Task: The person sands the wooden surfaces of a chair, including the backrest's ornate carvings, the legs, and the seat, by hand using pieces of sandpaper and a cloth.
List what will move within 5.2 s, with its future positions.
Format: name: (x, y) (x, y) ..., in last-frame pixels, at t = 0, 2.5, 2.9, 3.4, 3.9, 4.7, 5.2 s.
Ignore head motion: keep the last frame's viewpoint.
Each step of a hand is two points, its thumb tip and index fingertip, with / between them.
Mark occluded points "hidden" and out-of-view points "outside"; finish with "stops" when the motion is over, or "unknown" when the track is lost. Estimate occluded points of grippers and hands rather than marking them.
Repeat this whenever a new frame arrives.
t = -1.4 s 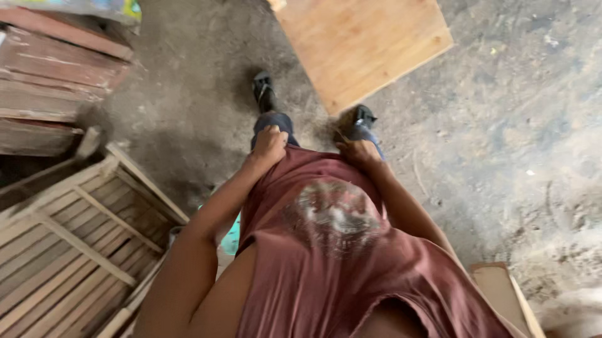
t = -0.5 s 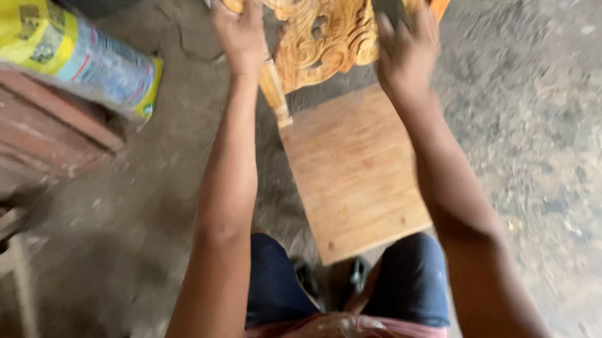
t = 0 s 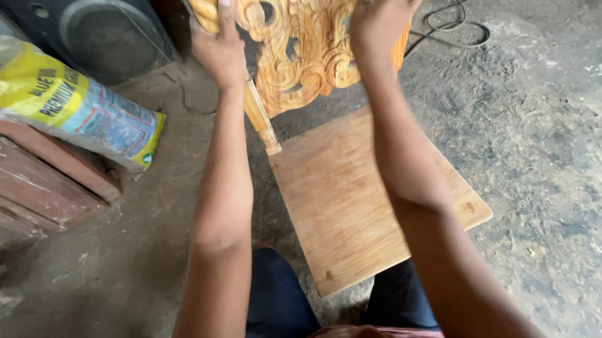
carved wooden chair: (343, 160) (350, 158) (347, 163) (357, 165) (330, 153) (330, 150) (331, 148)
folded gray sandpaper: hidden hidden (348, 66) (442, 145) (422, 185) (398, 115) (391, 85)
left hand: (223, 3)/(219, 15) outside/(217, 1) (233, 29)/(218, 29) (291, 187)/(299, 185) (270, 161)/(275, 163) (402, 121)/(402, 134) (397, 89)/(386, 83)

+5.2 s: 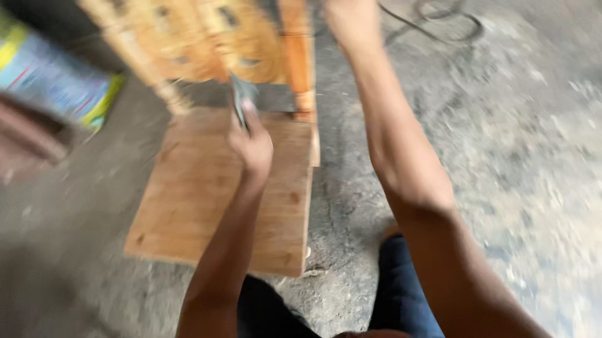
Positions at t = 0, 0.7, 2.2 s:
carved wooden chair: (226, 150) (273, 100) (281, 109)
folded gray sandpaper: (243, 100) (289, 49) (306, 85)
left hand: (247, 106)/(241, 96) (307, 55)/(283, 45) (319, 65)/(286, 65)
right hand: outside/(335, 4) outside outside

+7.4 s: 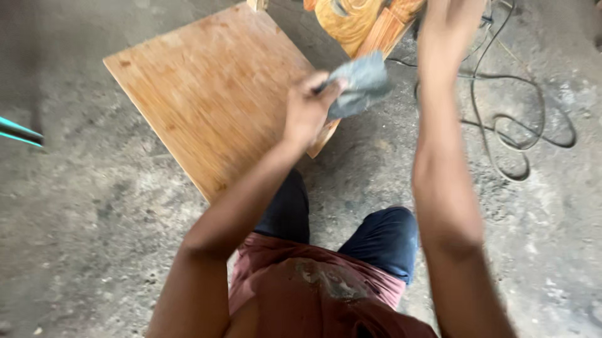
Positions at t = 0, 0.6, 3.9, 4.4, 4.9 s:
carved wooden chair: (249, 75) (273, 91) hidden hidden (282, 54)
folded gray sandpaper: (357, 84) (377, 133) (379, 77) (381, 71) (394, 46)
left hand: (343, 80)/(340, 83) (348, 122)/(352, 119) unknown
right hand: (451, 16)/(457, 1) (398, 141)/(395, 142) (381, 64)/(398, 42) (383, 62)/(400, 39) (387, 39)/(410, 18)

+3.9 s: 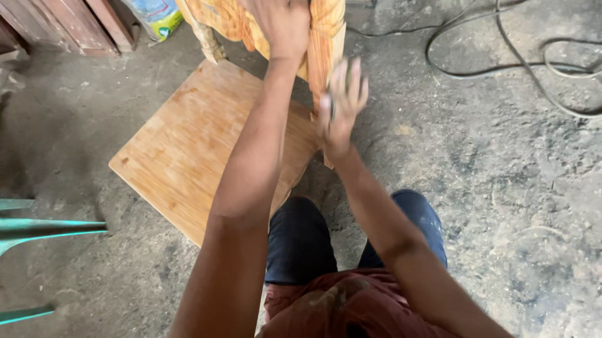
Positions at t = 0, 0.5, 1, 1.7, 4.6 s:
carved wooden chair: hidden hidden (231, 115) (228, 116) (246, 121)
folded gray sandpaper: (332, 101) (330, 97) (330, 68) hidden (343, 137)
right hand: (328, 88)/(337, 58) (327, 88)/(336, 56) (319, 64)/(332, 34) outside (339, 140)/(341, 124)

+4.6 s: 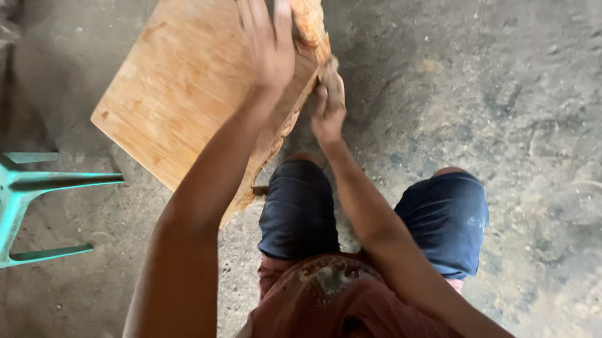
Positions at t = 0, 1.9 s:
folded gray sandpaper: (330, 80) (333, 103)
left hand: (279, 16)/outside (295, 32)/(280, 5)
right hand: (324, 85)/(328, 64) (345, 97)/(337, 95)

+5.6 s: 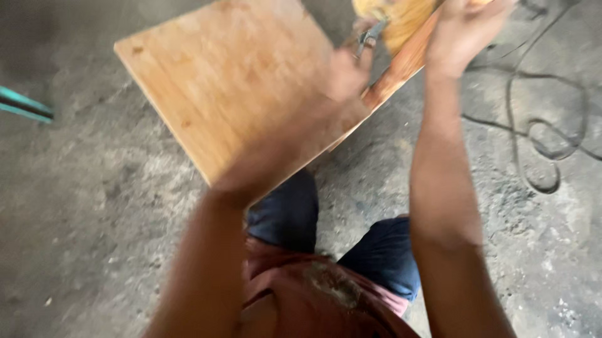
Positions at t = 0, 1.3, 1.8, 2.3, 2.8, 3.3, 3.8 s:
carved wooden chair: (273, 70) hidden (322, 102) (315, 91) (287, 82) (277, 85) (277, 90)
folded gray sandpaper: (371, 36) (301, 161) (256, 124) (210, 87) (150, 70) (199, 98) (220, 107)
left hand: (357, 36)/(352, 31) (313, 177)/(319, 155) (238, 112)/(239, 91) (227, 102)/(216, 76) (198, 87)/(187, 63) (198, 83)/(187, 64) (196, 90)/(187, 77)

